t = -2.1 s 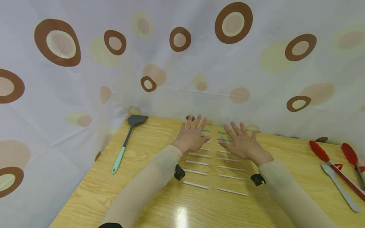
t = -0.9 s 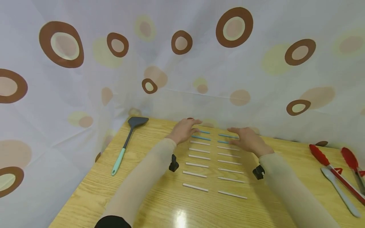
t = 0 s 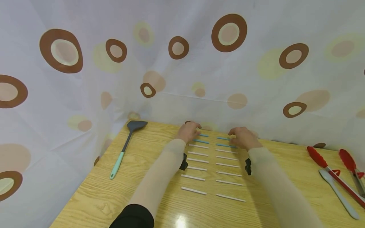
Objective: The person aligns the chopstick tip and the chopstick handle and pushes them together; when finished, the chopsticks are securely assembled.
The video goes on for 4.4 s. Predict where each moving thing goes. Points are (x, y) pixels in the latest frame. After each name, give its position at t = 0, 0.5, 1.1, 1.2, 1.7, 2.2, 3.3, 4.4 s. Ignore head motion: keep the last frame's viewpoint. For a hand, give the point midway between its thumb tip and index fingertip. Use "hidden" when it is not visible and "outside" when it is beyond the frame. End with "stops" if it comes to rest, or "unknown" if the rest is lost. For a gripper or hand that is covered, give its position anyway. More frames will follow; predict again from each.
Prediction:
blue chopstick handle: (201, 135) (201, 135) (199, 135) (199, 132) (201, 127) (198, 131) (200, 144) (200, 145)
blue chopstick tip: (226, 139) (225, 139) (224, 139) (225, 139) (227, 132) (226, 137) (218, 147) (216, 148)
left hand: (205, 131) (202, 134) (199, 133) (198, 131) (198, 126) (199, 131) (200, 143) (201, 145)
right hand: (231, 137) (230, 141) (233, 139) (234, 139) (235, 133) (234, 139) (226, 150) (223, 150)

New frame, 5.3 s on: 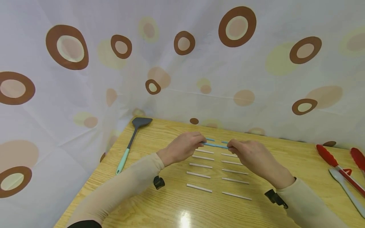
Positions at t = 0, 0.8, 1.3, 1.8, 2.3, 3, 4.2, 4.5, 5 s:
blue chopstick handle: (207, 144) (206, 144) (205, 149) (207, 152) (187, 142) (152, 156) (145, 155) stops
blue chopstick tip: (225, 148) (223, 147) (221, 149) (215, 150) (195, 135) (164, 138) (153, 137) stops
blue chopstick tip: (225, 142) (225, 142) (225, 142) (225, 142) (225, 142) (225, 142) (225, 142) (231, 140) (232, 135)
left hand: (207, 143) (207, 144) (207, 149) (209, 154) (191, 144) (164, 146) (156, 144) (156, 144) (168, 137)
right hand: (231, 149) (230, 149) (230, 150) (223, 150) (226, 141) (231, 138) (234, 142) (235, 142) (236, 139)

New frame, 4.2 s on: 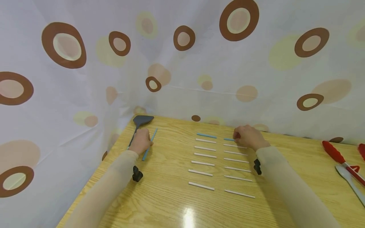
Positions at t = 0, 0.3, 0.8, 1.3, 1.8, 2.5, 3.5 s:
blue chopstick handle: (206, 136) (206, 136) (206, 136) (206, 136) (208, 136) (211, 134) (214, 133)
blue chopstick tip: (232, 140) (231, 140) (233, 135) (226, 134) (224, 134) (229, 135) (231, 135)
left hand: (158, 143) (158, 143) (169, 135) (198, 133) (210, 134) (210, 131) (214, 132)

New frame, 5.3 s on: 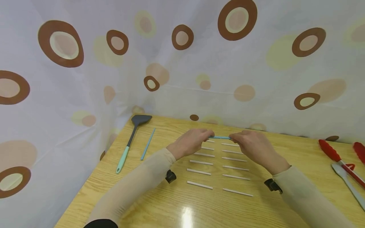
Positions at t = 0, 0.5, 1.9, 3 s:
blue chopstick handle: (214, 137) (213, 137) (211, 138) (172, 153)
blue chopstick tip: (227, 138) (226, 138) (224, 138) (187, 131)
left hand: (212, 137) (211, 137) (211, 139) (189, 138)
right hand: (235, 139) (234, 138) (232, 139) (226, 136)

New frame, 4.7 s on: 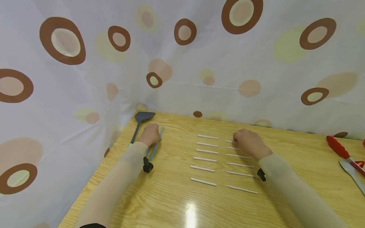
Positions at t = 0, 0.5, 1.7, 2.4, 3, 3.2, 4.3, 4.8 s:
white chopstick handle: (208, 137) (208, 137) (208, 137) (210, 138) (211, 136) (212, 132) (216, 135) (217, 137)
white chopstick tip: (232, 141) (232, 141) (230, 135) (230, 135) (232, 134) (232, 132) (231, 136) (230, 137)
left hand: (165, 137) (166, 136) (196, 130) (211, 136) (211, 135) (210, 132) (213, 136) (214, 138)
right hand: (236, 141) (237, 142) (236, 136) (236, 136) (238, 135) (238, 133) (236, 138) (235, 140)

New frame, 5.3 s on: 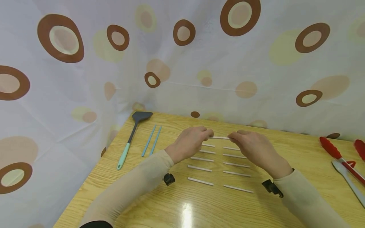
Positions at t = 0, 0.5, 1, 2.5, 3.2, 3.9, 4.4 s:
white chopstick handle: (214, 137) (214, 138) (214, 138) (214, 141) (186, 148) (162, 153) (160, 153)
white chopstick tip: (226, 138) (225, 139) (225, 139) (217, 141) (191, 124) (172, 130) (168, 131)
left hand: (212, 138) (212, 137) (213, 137) (216, 141) (189, 134) (173, 137) (170, 137)
right hand: (233, 140) (232, 141) (232, 141) (225, 140) (230, 138) (232, 146) (232, 148)

